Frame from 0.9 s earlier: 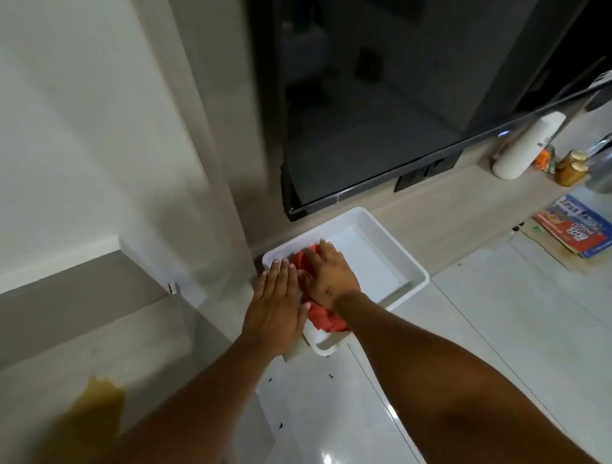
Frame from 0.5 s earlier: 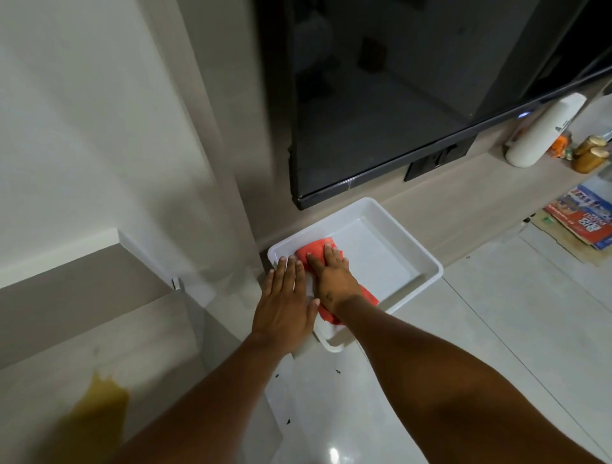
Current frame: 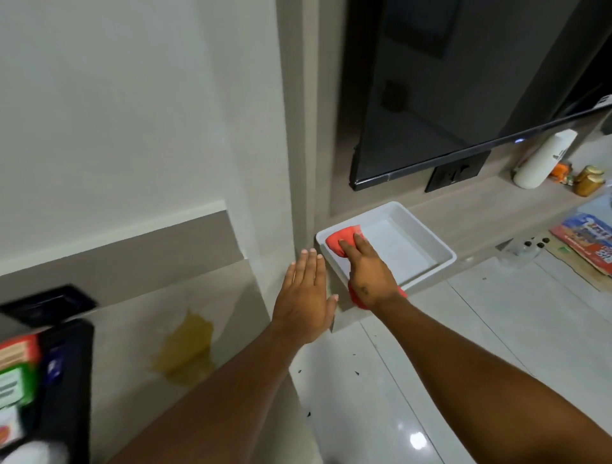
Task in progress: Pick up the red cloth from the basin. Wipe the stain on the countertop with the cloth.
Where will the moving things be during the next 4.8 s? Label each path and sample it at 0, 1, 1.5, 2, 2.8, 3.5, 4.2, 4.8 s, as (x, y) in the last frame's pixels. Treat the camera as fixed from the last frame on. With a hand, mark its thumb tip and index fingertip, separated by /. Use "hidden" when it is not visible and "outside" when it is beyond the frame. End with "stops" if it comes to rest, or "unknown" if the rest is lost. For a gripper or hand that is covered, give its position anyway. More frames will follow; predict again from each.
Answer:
red cloth: (360, 265) (248, 429) (237, 370) (224, 334) (184, 316) (141, 328) (134, 340) (154, 396)
left hand: (336, 292)/(319, 255) outside outside outside outside outside outside outside
right hand: (346, 263)/(348, 237) (225, 408)/(251, 371) (217, 360)/(224, 334) (208, 328)/(206, 310) (168, 313)/(164, 303) (123, 332)/(115, 327) (113, 353)/(100, 344) (132, 418)/(115, 412)

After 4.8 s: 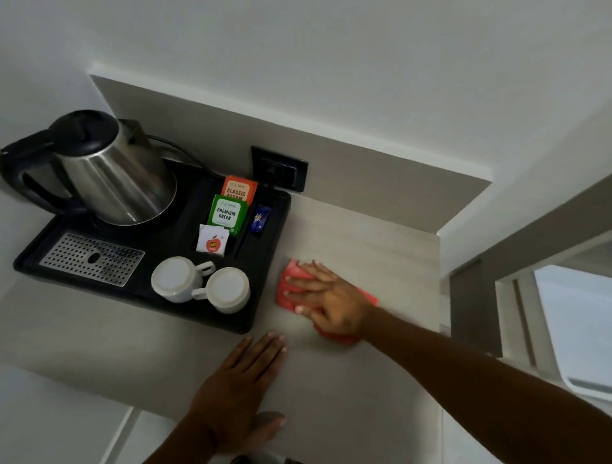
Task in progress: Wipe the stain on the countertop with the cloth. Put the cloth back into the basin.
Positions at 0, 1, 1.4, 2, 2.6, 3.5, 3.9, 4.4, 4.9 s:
red cloth: (321, 300) (395, 349) (358, 342) (347, 277) (373, 330) (386, 330) (392, 455) (536, 376) (581, 331)
left hand: (285, 419)/(284, 349) (284, 415)/(280, 345) (282, 415)/(279, 346) (282, 416)/(281, 345) (294, 396)/(288, 333) (284, 411)/(277, 344) (284, 416)/(276, 343) (468, 379)/(461, 315) (577, 343)/(563, 298)
right hand: (300, 305)/(288, 289) (376, 336)/(369, 315) (336, 337)/(330, 315) (327, 267)/(325, 245) (357, 312)/(359, 292) (374, 309)/(383, 291) (386, 424)/(394, 397) (552, 358)/(555, 329) (573, 310)/(579, 296)

